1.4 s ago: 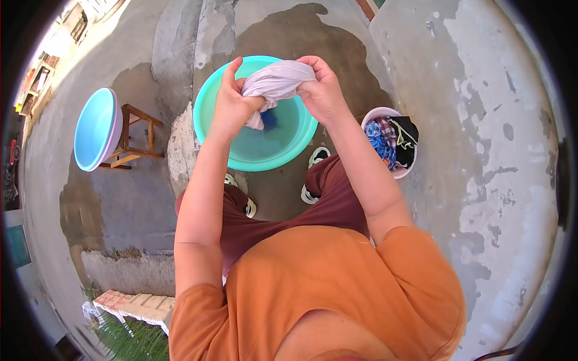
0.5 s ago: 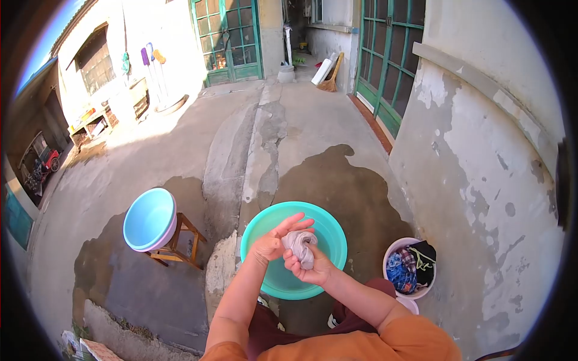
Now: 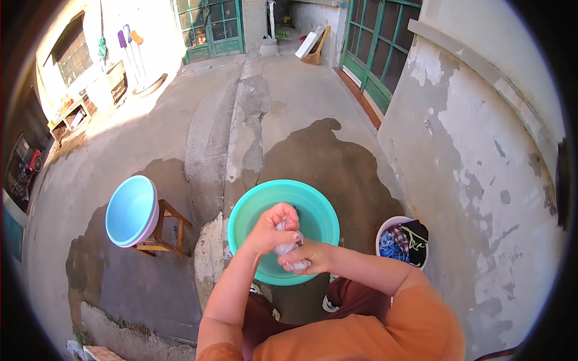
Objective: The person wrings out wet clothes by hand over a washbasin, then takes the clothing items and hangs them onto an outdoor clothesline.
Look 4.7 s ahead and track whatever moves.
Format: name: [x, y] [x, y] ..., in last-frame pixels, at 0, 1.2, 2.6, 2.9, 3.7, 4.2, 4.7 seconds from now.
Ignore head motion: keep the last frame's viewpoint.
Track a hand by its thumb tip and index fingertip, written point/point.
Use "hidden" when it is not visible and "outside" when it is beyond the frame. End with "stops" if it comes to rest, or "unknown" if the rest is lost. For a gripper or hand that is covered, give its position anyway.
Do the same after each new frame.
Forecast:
pale pink underpants: [292, 250] [292, 257] [277, 220] [281, 218] [358, 222] [407, 261] [384, 298]
left hand: [299, 233]/[291, 222] [286, 236]/[301, 201] [289, 201]/[292, 202] [289, 199]/[291, 199] [268, 229]/[257, 228] [247, 237]/[241, 238] [241, 240]/[237, 240]
right hand: [284, 259]/[277, 251] [306, 262]/[285, 269] [278, 231]/[287, 225] [285, 231]/[294, 224] [369, 238]/[366, 227] [406, 267]/[418, 263] [390, 298]/[395, 295]

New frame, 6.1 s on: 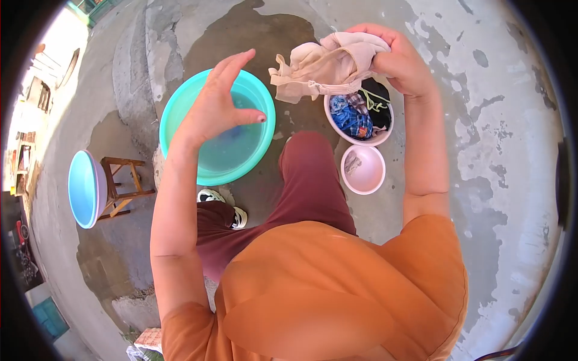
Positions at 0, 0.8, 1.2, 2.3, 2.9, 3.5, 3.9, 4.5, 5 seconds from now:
beige bra: [327, 65] [161, 107] [175, 103] [153, 117] [160, 128] [153, 131] [171, 147] [166, 114] [164, 97]
left hand: [260, 117]/[253, 51] [164, 96]/[155, 87] [187, 100]/[175, 87] [159, 94]/[167, 93] [149, 101]/[160, 98] [126, 116]/[146, 105] [181, 149]/[147, 121] [224, 119]/[211, 119] [186, 110]/[179, 114]
right hand: [371, 61]/[341, 38] [193, 72]/[177, 105] [188, 74]/[175, 82] [150, 100]/[156, 95] [163, 92]/[163, 104] [149, 106]/[155, 96] [185, 105]/[171, 111] [208, 133]/[209, 137] [195, 116]/[199, 117]

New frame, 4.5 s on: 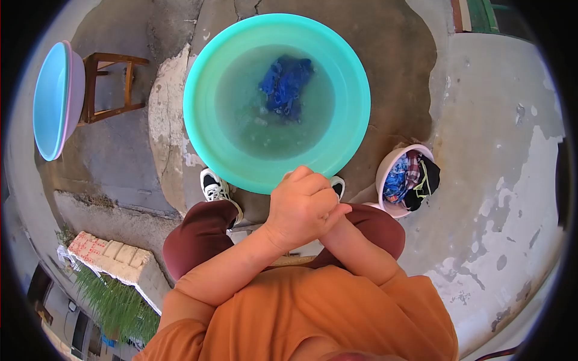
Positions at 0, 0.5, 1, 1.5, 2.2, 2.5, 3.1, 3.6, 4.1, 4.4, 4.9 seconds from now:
beige bra: [326, 277] [319, 226] hidden hidden hidden hidden hidden hidden hidden hidden hidden
left hand: [339, 211]/[327, 206] [318, 203]/[306, 218] unknown
right hand: [294, 184]/[289, 185] [312, 193]/[316, 198] unknown

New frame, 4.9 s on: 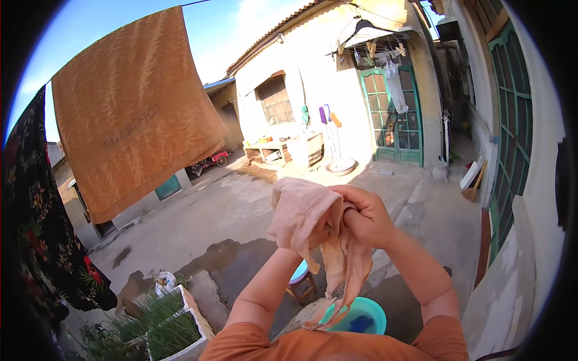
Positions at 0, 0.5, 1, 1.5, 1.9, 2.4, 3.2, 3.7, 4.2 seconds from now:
pale pink underpants: hidden hidden hidden outside outside outside [427, 326] [449, 241] [454, 208]
beige bra: [316, 221] [263, 62] [231, 73] hidden hidden hidden hidden hidden hidden
left hand: [338, 195]/[314, 179] outside [225, 37]/[217, 23] [312, 242]/[309, 232] [297, 343]/[299, 342] [252, 347]/[250, 346] [411, 334]/[427, 321] [435, 241]/[439, 240] [443, 218]/[442, 216]
right hand: [345, 212]/[324, 194] [312, 229]/[307, 213] [382, 284]/[383, 276] outside outside outside [429, 328]/[433, 325] [461, 238]/[461, 238] [460, 197]/[460, 200]

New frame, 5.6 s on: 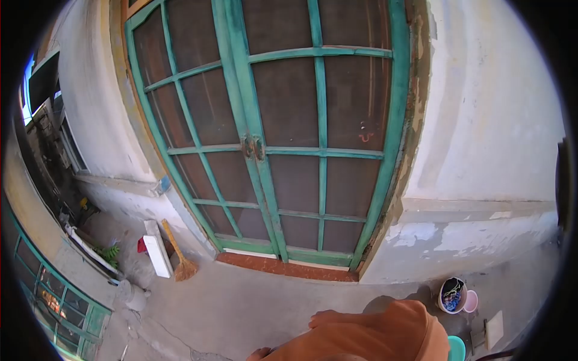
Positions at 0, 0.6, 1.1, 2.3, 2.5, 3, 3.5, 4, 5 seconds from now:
left hand: [271, 355]/[271, 350] [316, 337]/[321, 336] outside [479, 356]/[481, 358] unknown
right hand: [315, 330]/[316, 328] outside outside unknown

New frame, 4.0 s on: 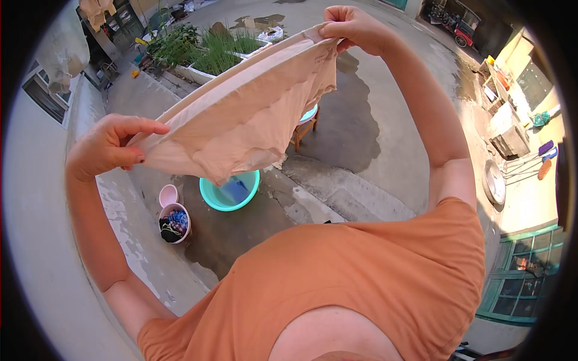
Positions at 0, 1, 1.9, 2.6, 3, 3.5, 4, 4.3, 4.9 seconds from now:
pale pink underpants: [244, 117] [261, 69] outside outside outside outside outside outside outside
left hand: [138, 158]/[161, 134] [126, 76]/[126, 75] unknown
right hand: [321, 32]/[333, 32] outside unknown

